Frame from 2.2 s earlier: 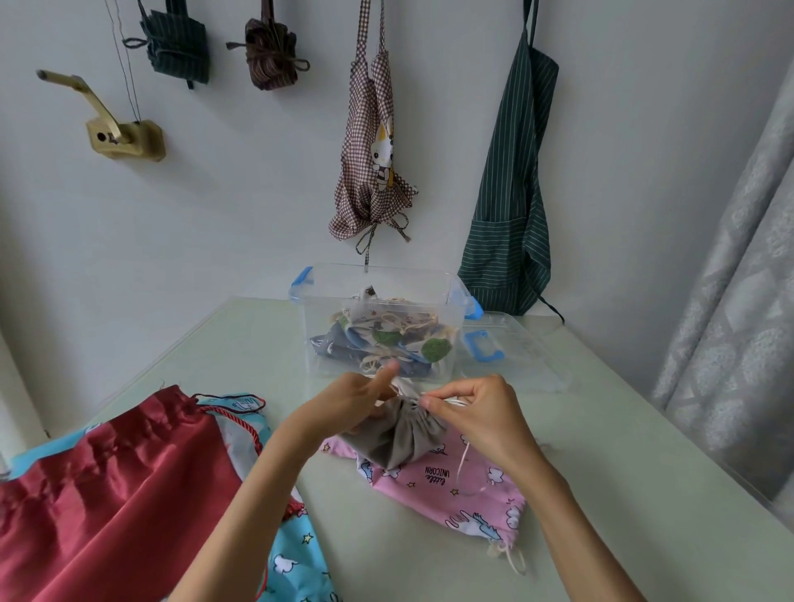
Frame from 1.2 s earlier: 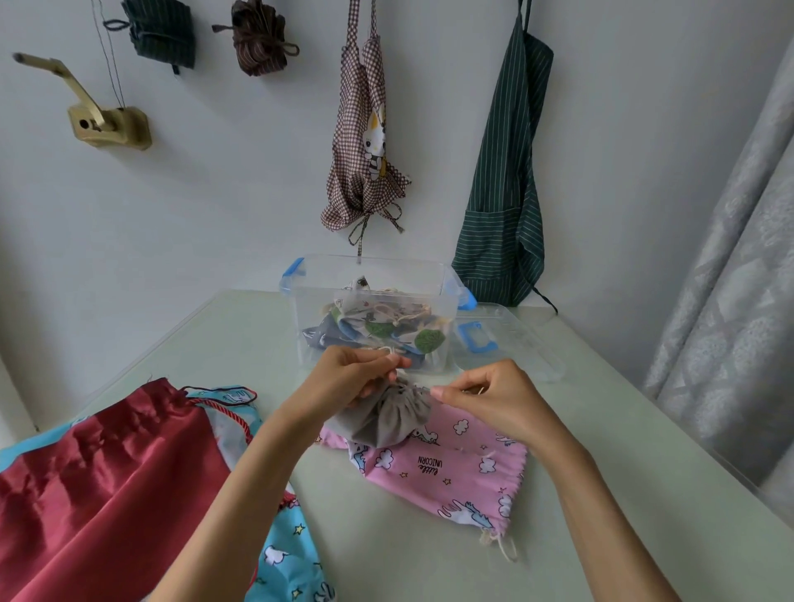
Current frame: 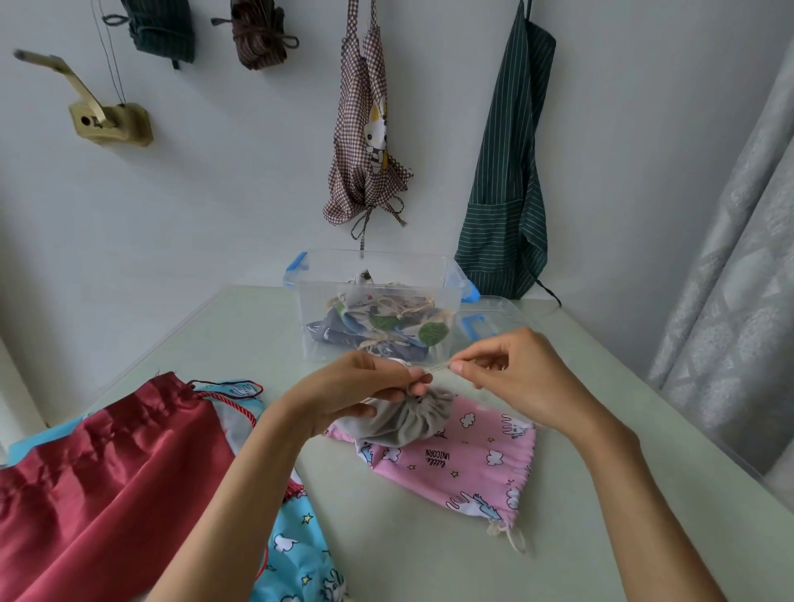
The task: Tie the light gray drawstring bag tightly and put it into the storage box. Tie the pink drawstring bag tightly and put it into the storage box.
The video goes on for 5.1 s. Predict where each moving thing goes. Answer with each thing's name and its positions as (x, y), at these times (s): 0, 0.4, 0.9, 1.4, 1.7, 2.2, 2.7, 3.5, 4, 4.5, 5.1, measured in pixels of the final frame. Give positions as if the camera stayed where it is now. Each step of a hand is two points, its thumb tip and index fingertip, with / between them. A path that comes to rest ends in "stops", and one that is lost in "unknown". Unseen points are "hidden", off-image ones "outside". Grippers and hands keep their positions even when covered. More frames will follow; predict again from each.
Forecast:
light gray drawstring bag: (399, 420) (391, 410) (382, 409) (394, 407) (397, 403) (397, 387) (397, 399) (384, 418) (373, 319) (377, 163) (380, 297)
left hand: (423, 372)/(428, 392) (417, 375)/(418, 368) (406, 379)/(409, 363) (409, 352)/(401, 351) (416, 352)/(406, 352) (391, 348)/(382, 353) (395, 362)/(393, 364) (352, 479)/(384, 395) (381, 283)/(369, 287) (360, 141)/(355, 141) (370, 273)/(354, 285)
right hand: (449, 365)/(446, 368) (447, 359)/(435, 374) (407, 383)/(396, 371) (417, 361)/(407, 371) (415, 360)/(405, 353) (447, 350)/(446, 352) (447, 344)/(470, 388) (413, 495)/(394, 434) (406, 240)/(397, 235) (408, 157)/(404, 134) (401, 269)/(405, 298)

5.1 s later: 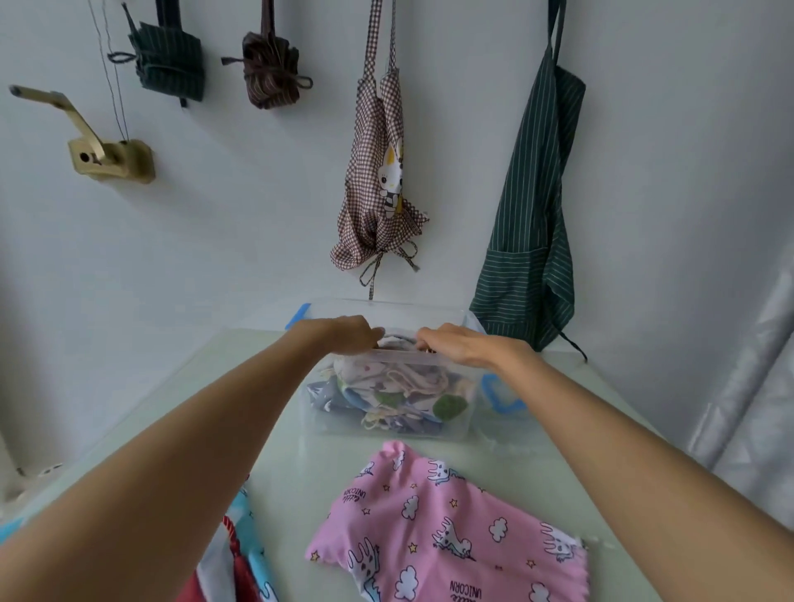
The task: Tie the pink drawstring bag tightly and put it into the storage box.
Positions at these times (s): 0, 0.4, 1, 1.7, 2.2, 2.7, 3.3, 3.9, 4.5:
pink unicorn drawstring bag: (447, 540) (447, 540) (428, 526) (417, 521) (417, 513) (424, 543) (425, 544) (427, 560) (432, 521)
left hand: (380, 333)/(362, 343) (409, 443)/(412, 447) (435, 565)/(407, 485) outside (250, 584)/(254, 579) outside/(384, 566) outside/(416, 601) outside (387, 465)/(399, 466)
right hand: (417, 332)/(421, 365) (504, 457)/(482, 441) (514, 594)/(508, 568) outside outside outside/(501, 587) outside outside (472, 533)/(474, 554)

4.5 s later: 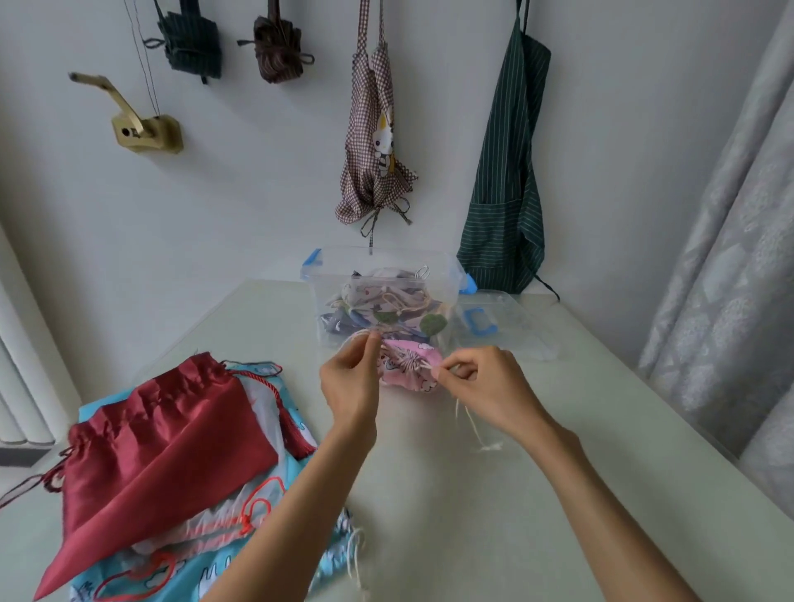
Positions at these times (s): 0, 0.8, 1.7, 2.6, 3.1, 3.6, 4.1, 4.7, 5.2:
left hand: (378, 332)/(386, 333) (386, 294)/(402, 296) (445, 351)/(438, 376) (418, 353)/(426, 348) (417, 335)/(418, 328) (433, 339)/(435, 332) (430, 318)/(433, 330) (416, 311)/(426, 318) (406, 312)/(413, 326)
right hand: (433, 371)/(433, 380) (438, 357)/(438, 364) (453, 353)/(431, 339) (432, 349)/(420, 337) (424, 351)/(423, 357) (438, 340)/(434, 346) (448, 331)/(452, 330) (464, 337)/(463, 351) (486, 351)/(486, 358)

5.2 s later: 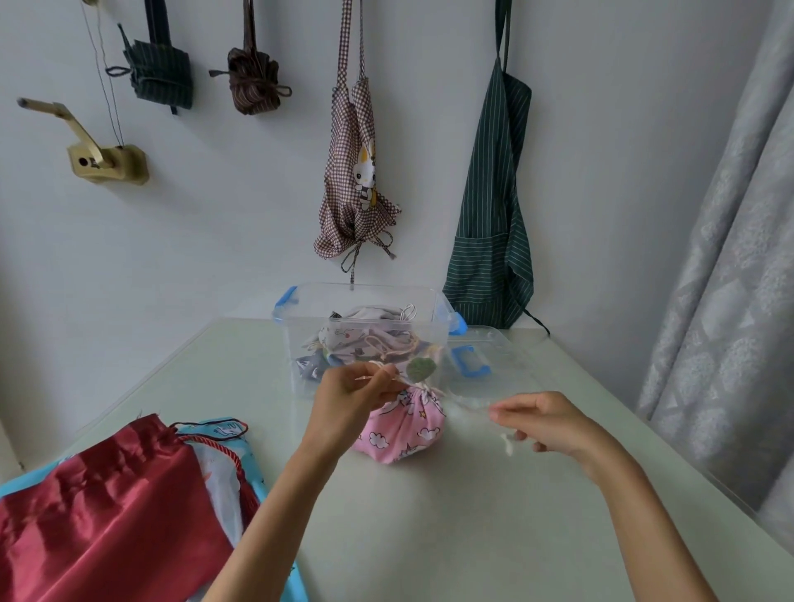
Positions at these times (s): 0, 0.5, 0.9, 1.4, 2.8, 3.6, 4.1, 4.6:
pink unicorn drawstring bag: (401, 426) (403, 435) (393, 428) (394, 466) (404, 440) (390, 431) (400, 435) (395, 417)
left hand: (393, 366)/(401, 382) (402, 365)/(423, 371) (380, 359)/(399, 355) (436, 439)/(456, 463) (417, 411)/(427, 408) (393, 395)/(397, 386) (408, 395)/(400, 393) (385, 364)/(389, 375)
right hand: (485, 408)/(484, 415) (435, 409)/(437, 423) (424, 408)/(431, 428) (444, 378)/(471, 415) (434, 443)/(452, 475) (397, 407)/(399, 407) (411, 396)/(403, 392) (448, 374)/(450, 379)

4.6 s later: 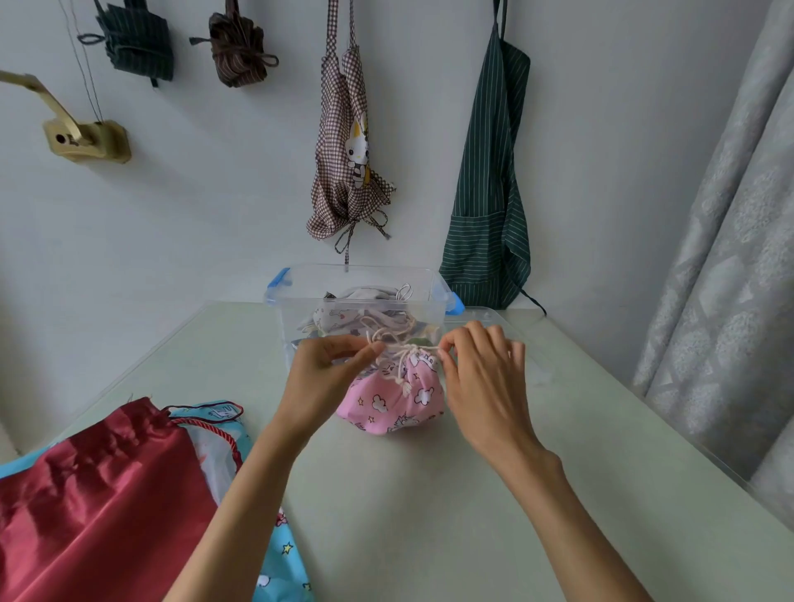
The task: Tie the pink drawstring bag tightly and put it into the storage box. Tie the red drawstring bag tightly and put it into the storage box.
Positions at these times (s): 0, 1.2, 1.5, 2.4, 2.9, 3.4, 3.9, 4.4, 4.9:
pink unicorn drawstring bag: (391, 396) (388, 422) (392, 427) (409, 306) (404, 299) stops
red satin drawstring bag: (99, 509) (99, 509) (99, 509) (99, 509) (99, 509) (56, 566) (309, 453) (394, 453) (403, 398)
translucent white bag with orange cord: (213, 462) (213, 462) (213, 462) (213, 462) (213, 462) outside (355, 525) (486, 453) (447, 429)
blue cartoon drawstring bag: (280, 565) (280, 565) (280, 565) (280, 565) (280, 565) outside (338, 589) (412, 573) (393, 475)
left hand: (381, 343)/(384, 354) (374, 437)/(364, 378) (363, 407)/(360, 390) (388, 279)/(378, 300) (355, 308)/(365, 296) outside/(117, 508) (353, 487)/(325, 462) (357, 543)/(370, 435) (426, 464)/(384, 414)
right hand: (444, 353)/(446, 357) (389, 448)/(402, 392) (398, 439)/(391, 404) (433, 270)/(417, 276) (422, 297)/(409, 288) (217, 537)/(261, 491) (396, 471)/(385, 441) outside/(404, 473) (498, 431)/(447, 395)

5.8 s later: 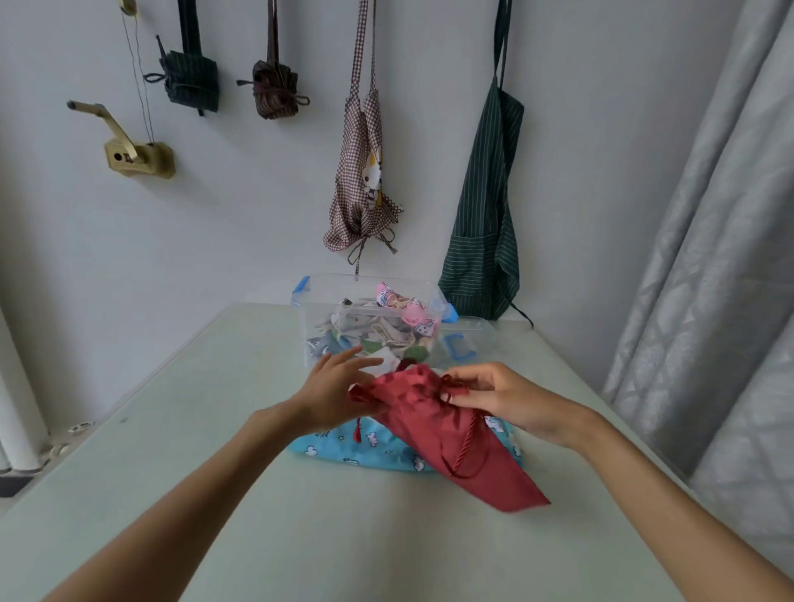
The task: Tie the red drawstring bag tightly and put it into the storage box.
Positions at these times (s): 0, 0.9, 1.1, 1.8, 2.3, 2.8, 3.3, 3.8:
red satin drawstring bag: (447, 432) (455, 492) (467, 501) (452, 527) (455, 521) (455, 523) (462, 523) (461, 527)
left hand: (384, 405)/(387, 387) (339, 471)/(348, 454) (335, 447)/(333, 455) (300, 443)/(294, 462) (265, 436)/(257, 443) (262, 445)/(252, 455) (317, 431)/(324, 428) (408, 465)/(408, 455)
right hand: (441, 401)/(424, 395) (494, 452)/(487, 438) (504, 452)/(506, 442) (619, 443)/(639, 462) (643, 465)/(650, 486) (645, 478)/(644, 496) (604, 461)/(587, 446) (492, 477)/(489, 472)

